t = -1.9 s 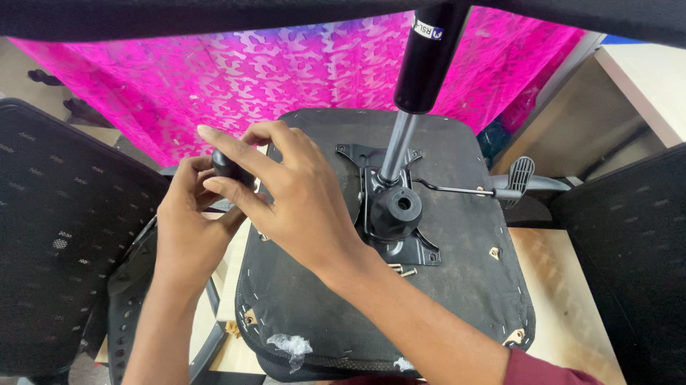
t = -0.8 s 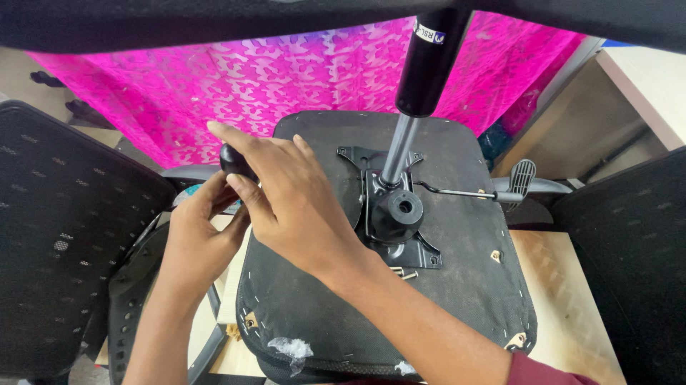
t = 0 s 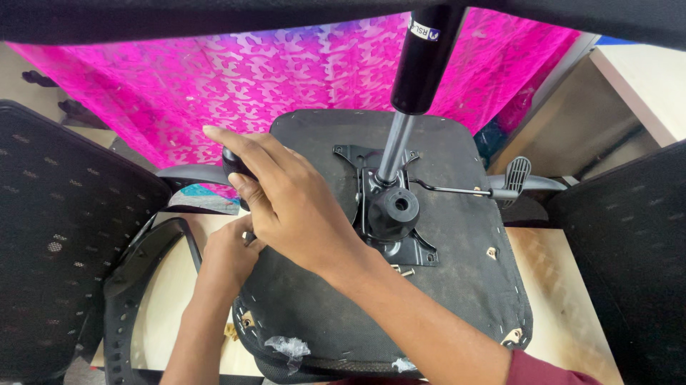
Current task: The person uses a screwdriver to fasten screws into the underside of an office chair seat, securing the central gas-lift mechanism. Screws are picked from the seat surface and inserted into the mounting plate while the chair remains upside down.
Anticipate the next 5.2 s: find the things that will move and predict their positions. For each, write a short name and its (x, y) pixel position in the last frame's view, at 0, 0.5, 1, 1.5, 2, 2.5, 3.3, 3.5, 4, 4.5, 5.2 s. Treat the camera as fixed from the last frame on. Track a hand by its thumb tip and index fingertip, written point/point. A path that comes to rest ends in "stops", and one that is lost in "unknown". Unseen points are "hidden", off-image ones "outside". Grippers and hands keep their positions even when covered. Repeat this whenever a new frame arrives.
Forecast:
black-handled screwdriver: (237, 168) (263, 153) (300, 149) (300, 145) (295, 151) (296, 149) (294, 147) (294, 150) (299, 150) stops
silver screw: (248, 236) (262, 229) (353, 279) (358, 272) hidden hidden hidden hidden hidden hidden hidden
left hand: (265, 240)/(262, 221) (272, 235)/(257, 233) (363, 287)/(361, 273) (353, 266)/(347, 253) (286, 196)/(268, 175) (294, 196)/(272, 174) (294, 197)/(273, 176) (293, 197)/(272, 175) (294, 198)/(269, 179) stops
right hand: (234, 180)/(211, 128) (248, 161)/(244, 120) (283, 148)/(284, 108) (293, 139)/(301, 107) (299, 141)/(305, 118) (299, 139)/(303, 116) (296, 143)/(296, 118) (297, 144)/(292, 115) (303, 145)/(297, 118) (309, 145)/(303, 118) (309, 148)/(300, 122)

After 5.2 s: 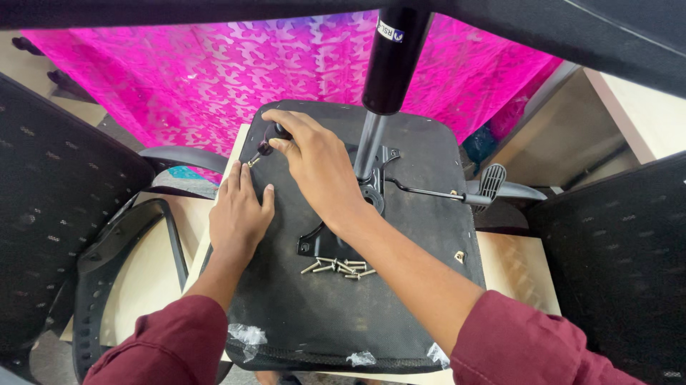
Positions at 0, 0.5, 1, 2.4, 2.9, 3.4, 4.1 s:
black-handled screwdriver: (267, 144) (263, 143) (263, 137) (245, 135) (250, 124) (251, 122) (243, 120)
left hand: (270, 187)/(242, 165) (270, 187)/(243, 164) (271, 188)/(243, 164) (262, 180)/(231, 159) (249, 138)/(240, 99) (250, 139)/(245, 106) (250, 130)/(244, 94)
right hand: (275, 140)/(268, 113) (269, 138)/(266, 111) (271, 125)/(269, 95) (238, 110)/(234, 91) (243, 111)/(234, 81) (237, 104)/(245, 81) (230, 92)/(232, 54)

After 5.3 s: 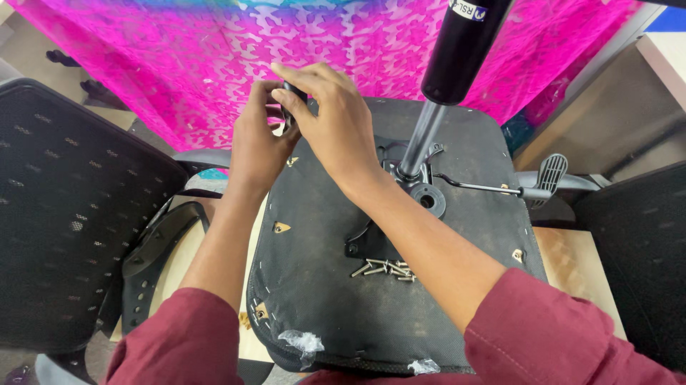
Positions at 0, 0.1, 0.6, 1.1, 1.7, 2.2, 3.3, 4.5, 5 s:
left hand: (303, 120)/(283, 90) (300, 119)/(284, 75) (300, 125)/(286, 83) (308, 117)/(295, 84) (304, 120)/(291, 87) (303, 124)/(287, 93) (307, 118)/(294, 84) (306, 124)/(282, 95) (306, 122)/(285, 90)
right hand: (278, 98)/(279, 66) (280, 91)/(277, 49) (280, 103)/(280, 62) (292, 101)/(292, 60) (290, 95)/(286, 57) (285, 102)/(290, 65) (289, 103)/(284, 68) (290, 107)/(294, 77) (288, 109)/(289, 75)

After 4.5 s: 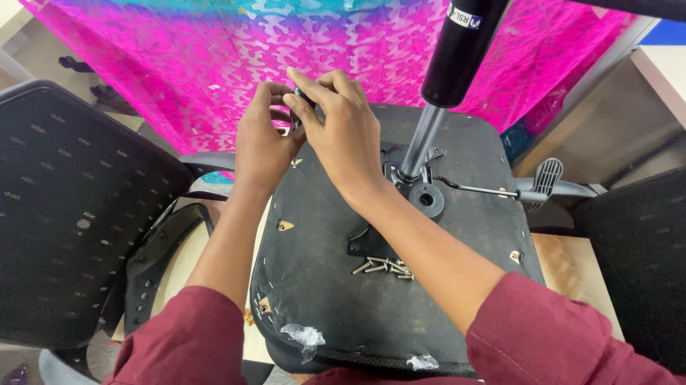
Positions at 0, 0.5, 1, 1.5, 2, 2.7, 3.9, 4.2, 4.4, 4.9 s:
left hand: (309, 125)/(287, 96) (310, 123)/(290, 92) (310, 118)/(290, 80) (309, 117)/(294, 81) (310, 116)/(298, 76) (309, 121)/(287, 87) (308, 124)/(287, 97) (310, 120)/(297, 85) (311, 120)/(292, 90) (312, 114)/(293, 79)
right hand: (294, 108)/(299, 80) (293, 110)/(294, 78) (292, 105)/(289, 71) (292, 98)/(286, 60) (298, 90)/(299, 50) (289, 107)/(292, 79) (293, 110)/(297, 76) (294, 86)/(296, 41) (292, 107)/(297, 74) (292, 106)/(291, 73)

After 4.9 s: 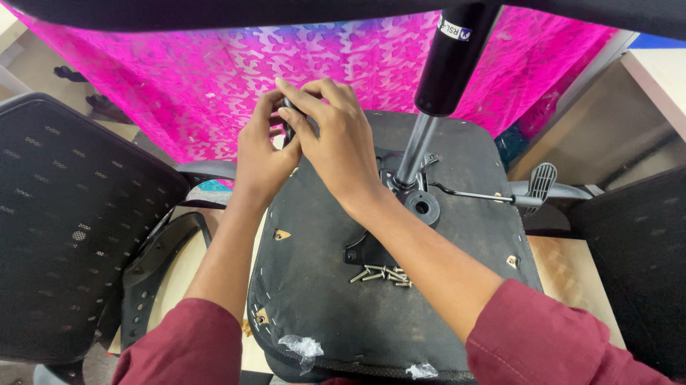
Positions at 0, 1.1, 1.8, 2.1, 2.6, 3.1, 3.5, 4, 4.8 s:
right hand: (285, 116)/(284, 83) (290, 105)/(293, 68) (294, 94)/(291, 53) (292, 111)/(291, 80) (288, 109)/(288, 76) (294, 107)/(286, 66) (290, 116)/(290, 82) (287, 108)/(287, 73) (295, 109)/(296, 77)

